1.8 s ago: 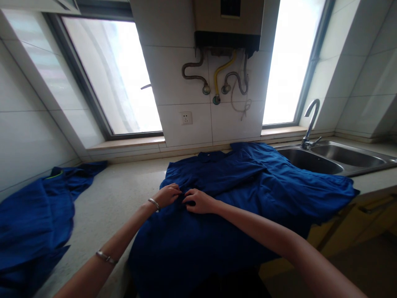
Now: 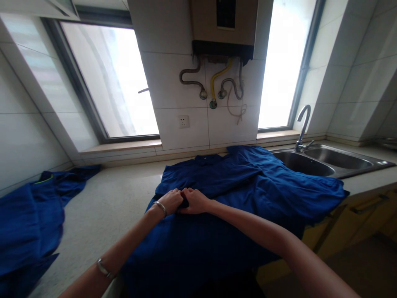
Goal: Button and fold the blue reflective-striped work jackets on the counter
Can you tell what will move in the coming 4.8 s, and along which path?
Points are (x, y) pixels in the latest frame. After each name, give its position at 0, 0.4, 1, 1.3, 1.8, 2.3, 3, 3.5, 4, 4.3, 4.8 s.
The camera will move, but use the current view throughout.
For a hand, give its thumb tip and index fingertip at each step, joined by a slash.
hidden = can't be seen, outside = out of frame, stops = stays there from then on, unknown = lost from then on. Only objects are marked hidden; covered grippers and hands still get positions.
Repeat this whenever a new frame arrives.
right hand: (179, 212)/(181, 196) (182, 208)/(182, 196) (185, 205)/(179, 194) (190, 194)/(184, 189) (198, 185)/(191, 185) (197, 185)/(192, 190) (201, 185)/(194, 185) (202, 187)/(189, 182) (200, 189)/(190, 186) (195, 192)/(186, 181) (241, 181)/(234, 173)

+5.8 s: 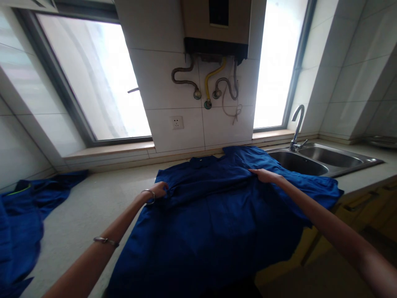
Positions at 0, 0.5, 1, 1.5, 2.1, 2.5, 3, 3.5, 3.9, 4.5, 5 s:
blue work jacket: (206, 219) (205, 219) (208, 217) (208, 217) (208, 217) (206, 212) (206, 207) (207, 203) stops
left hand: (166, 193)/(169, 189) (207, 193)/(207, 181) (201, 194)/(202, 184) (171, 188)/(172, 181) (195, 182)/(193, 175) (198, 186)/(197, 178) (197, 188)/(196, 179) (186, 169)/(186, 165) (190, 164)/(187, 162) (197, 165)/(195, 160) (190, 162)/(189, 160)
right hand: (261, 176)/(249, 169) (214, 175)/(213, 170) (236, 170)/(236, 165) (236, 170)/(236, 165) (235, 170)/(235, 165) (227, 162)/(228, 163) (214, 160)/(217, 158) (213, 159)/(214, 157) (211, 161)/(212, 157) (210, 163)/(210, 158) (203, 157)/(201, 155)

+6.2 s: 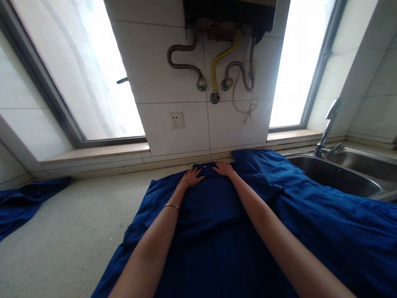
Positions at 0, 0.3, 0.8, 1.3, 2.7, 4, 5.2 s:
left hand: (204, 176)/(201, 170) (202, 176)/(202, 171) (202, 175)/(206, 172) (196, 172)/(197, 168) (202, 177)/(198, 170) unknown
right hand: (213, 168)/(215, 164) (212, 166)/(213, 164) (208, 173)/(215, 166) (214, 170)/(217, 164) (212, 159)/(214, 158) (222, 158)/(221, 158) (219, 165)/(217, 165)

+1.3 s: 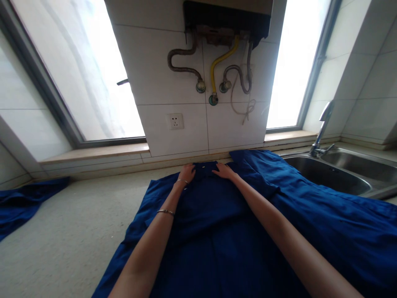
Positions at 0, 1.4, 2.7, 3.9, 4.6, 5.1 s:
right hand: (213, 170)/(215, 165) (211, 160)/(213, 158) (221, 158)/(219, 159) (217, 165)/(216, 165) (213, 167)/(215, 165) (217, 166)/(217, 167)

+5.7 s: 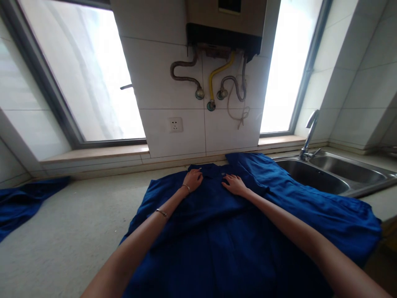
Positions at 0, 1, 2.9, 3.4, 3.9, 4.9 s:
blue work jacket: (210, 228) (210, 243) (212, 265) (211, 258) (209, 250) (204, 221)
left hand: (203, 177)/(202, 176) (206, 207)/(207, 195) unknown
right hand: (223, 184)/(224, 179) (230, 189)/(231, 182) outside unknown

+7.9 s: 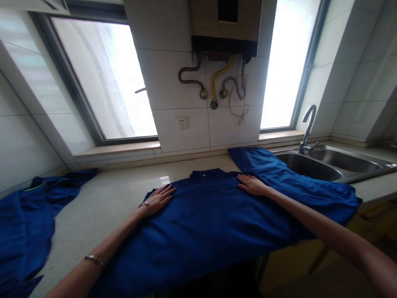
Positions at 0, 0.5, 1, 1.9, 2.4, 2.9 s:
left hand: (171, 196)/(175, 188) (208, 227)/(211, 208) (157, 223)/(163, 208) (144, 218)/(138, 223) unknown
right hand: (239, 185)/(237, 177) (219, 228)/(214, 205) (268, 227)/(260, 207) (270, 191)/(269, 197) (258, 187)/(260, 189) unknown

